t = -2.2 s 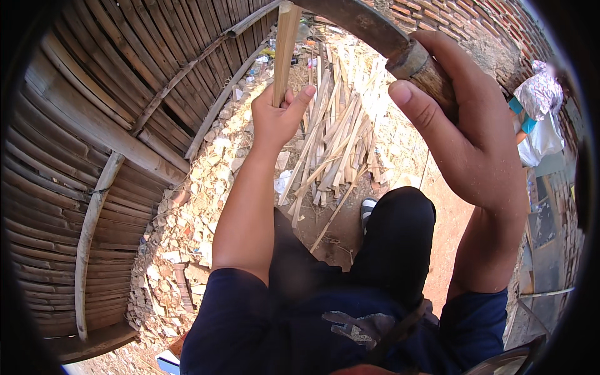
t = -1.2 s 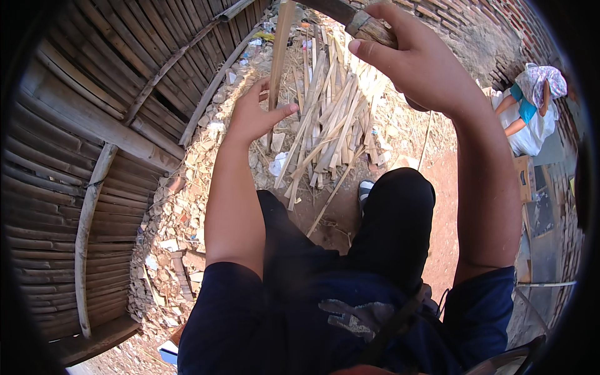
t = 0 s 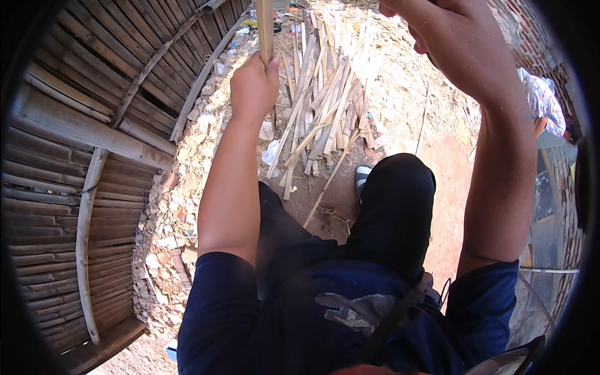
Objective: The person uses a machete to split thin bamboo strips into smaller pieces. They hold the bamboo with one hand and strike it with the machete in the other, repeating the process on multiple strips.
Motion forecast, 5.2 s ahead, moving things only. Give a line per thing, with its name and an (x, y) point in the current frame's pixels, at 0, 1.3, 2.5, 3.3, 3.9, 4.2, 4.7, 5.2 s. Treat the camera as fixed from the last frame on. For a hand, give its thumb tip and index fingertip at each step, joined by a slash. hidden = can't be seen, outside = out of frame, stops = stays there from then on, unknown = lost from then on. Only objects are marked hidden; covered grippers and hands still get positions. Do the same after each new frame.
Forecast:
machete with wooden handle: hidden (360, 4) hidden outside outside (282, 8) (295, 13) (293, 27)
long bamboo strip: (267, 52) (256, 65) (258, 57) (250, 39) (266, 49) (250, 61) (263, 68) (264, 88)
left hand: (274, 60)/(267, 59) (210, 76)/(214, 45) (255, 59)/(254, 58) (288, 28)/(270, 39) (213, 21)/(190, 1) outside outside outside
right hand: outside outside outside outside (352, 25)/(354, 1) (341, 41)/(342, 9) (361, 43)/(355, 18) (353, 63)/(345, 38)

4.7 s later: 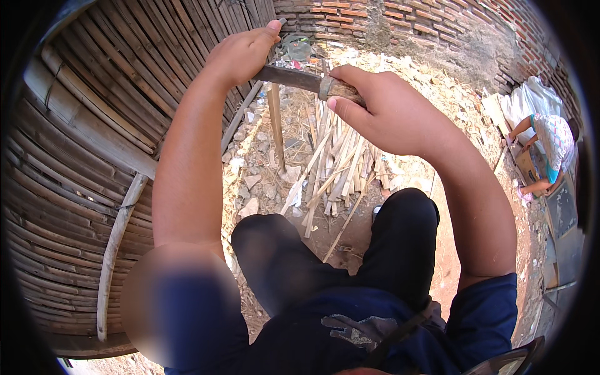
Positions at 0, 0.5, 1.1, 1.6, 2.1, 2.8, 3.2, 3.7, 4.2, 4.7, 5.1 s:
machete with wooden handle: (300, 80) (300, 90) (307, 80) (338, 83) (375, 89) (386, 74) (369, 83) (371, 79) (354, 76) (340, 73) (331, 71)
long bamboo strip: (277, 124) (279, 137) (284, 128) (265, 106) (267, 104) (270, 103) (276, 114) (272, 121) (274, 124) (274, 120) (277, 116)
left hand: (275, 26)/(270, 39) (282, 35)/(274, 45) (302, 134)/(270, 112) (293, 101)/(283, 109) (289, 89)/(282, 106) (282, 103)/(279, 103) (293, 110)/(274, 106) (193, 142)/(218, 138) (189, 152)/(216, 147) stops
right hand: (339, 102)/(338, 81) (335, 117)/(335, 97) (342, 112)/(344, 86) (323, 69)/(344, 78) (317, 41)/(341, 60) (311, 33)/(336, 55) (309, 23)/(336, 49) (311, 34)/(331, 50) (315, 63)/(337, 71) (320, 58)/(342, 62) (329, 74)/(344, 77)

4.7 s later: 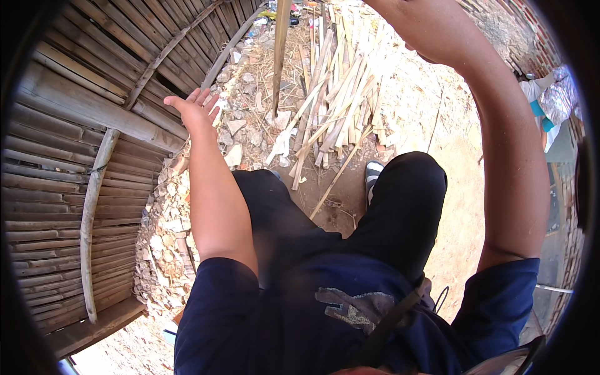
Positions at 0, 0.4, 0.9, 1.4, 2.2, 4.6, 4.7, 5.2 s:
machete with wooden handle: (380, 4) (364, 0) outside outside outside outside outside outside
long bamboo strip: (280, 49) (281, 46) (286, 28) (275, 32) (298, 24) (258, 46) (252, 44) (262, 35)
right hand: outside (363, 2)/(378, 11) outside (345, 7)/(358, 8) outside (333, 1)/outside (323, 2)/outside (333, 1)/outside

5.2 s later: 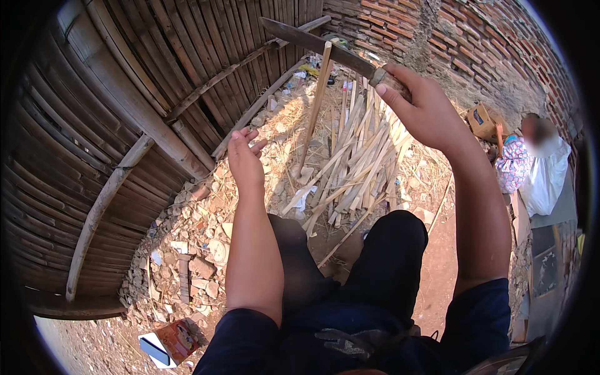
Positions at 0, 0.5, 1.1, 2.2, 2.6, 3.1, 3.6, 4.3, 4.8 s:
machete with wooden handle: (347, 58) (355, 53) (362, 43) (342, 62) (342, 71) (348, 64) (346, 64) (342, 65) (332, 50)
long bamboo strip: (317, 103) (323, 99) (326, 96) (315, 98) (309, 106) (317, 100) (317, 98) (318, 95) (308, 88)
left hand: (232, 131)/(245, 129) (248, 129)/(258, 133) (230, 130)/(246, 135) (221, 134)/(240, 136) (211, 138)/(233, 137) (211, 137)/(233, 136) (213, 135)/(237, 135) (211, 137)/(234, 136) (207, 139)/(230, 138)
right hand: (380, 89)/(388, 71) (391, 77)/(398, 60) (390, 68)/(401, 54) (370, 82)/(381, 69) (369, 96)/(379, 85) (376, 85)/(389, 77) (373, 76)/(385, 66) (359, 86)/(370, 75) (359, 70)/(368, 59)

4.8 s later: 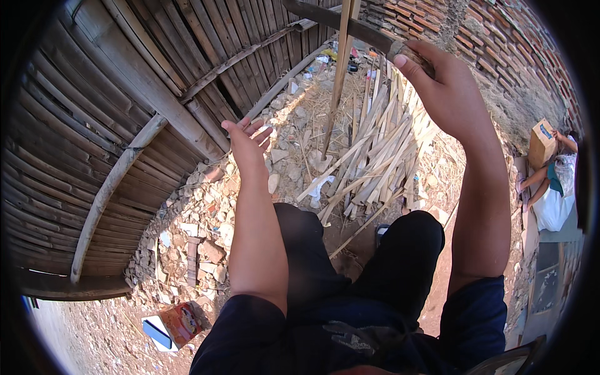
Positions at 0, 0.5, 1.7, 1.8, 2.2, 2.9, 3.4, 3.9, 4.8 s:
machete with wooden handle: (367, 35) (366, 47) (337, 51) (339, 52) (344, 61) (342, 74) (366, 75) (359, 78) (388, 75)
long bamboo strip: (339, 73) (342, 79) (330, 83) (331, 86) (331, 96) (329, 101) (346, 104) (338, 104) (362, 101)
left hand: (223, 121)/(248, 120) (220, 123)/(246, 119) (178, 160)/(199, 152) (176, 162)/(198, 153) (190, 148)/(213, 138) (199, 136)/(223, 128) (190, 144)/(211, 137) (196, 141)/(219, 134) (199, 139)/(222, 133)
right hand: (398, 59)/(406, 49) (393, 69)/(404, 64) (368, 74)/(372, 62) (369, 76)/(373, 63) (377, 89)/(382, 74) (376, 102)/(377, 85) (398, 102)/(408, 90) (413, 106)/(404, 88) (436, 109)/(426, 87)

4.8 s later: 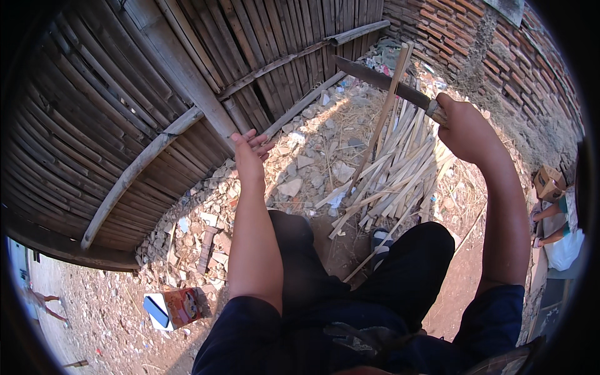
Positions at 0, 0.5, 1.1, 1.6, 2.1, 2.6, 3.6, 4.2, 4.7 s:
machete with wooden handle: (408, 93) (406, 97) (401, 100) (417, 108) (417, 114) (403, 127) (392, 140) (392, 143) (393, 147)
long bamboo strip: (383, 115) (381, 117) (378, 117) (394, 120) (395, 123) (386, 130) (378, 133) (378, 136) (380, 142)
left hand: (233, 133)/(255, 132) (233, 133)/(256, 132) (239, 96)/(252, 87) (400, 39)/(382, 40) (397, 65)/(386, 71) (383, 83)/(370, 87) (380, 99)/(367, 99) (385, 104)/(365, 103) (386, 106)/(373, 103)
right hand: (450, 127)/(442, 106) (444, 133)/(441, 112) (441, 136)/(438, 113) (456, 144)/(448, 123) (458, 151)/(448, 130) (443, 158)/(436, 143) (426, 172)/(424, 158) (423, 174)/(421, 161) (421, 180)/(416, 167)

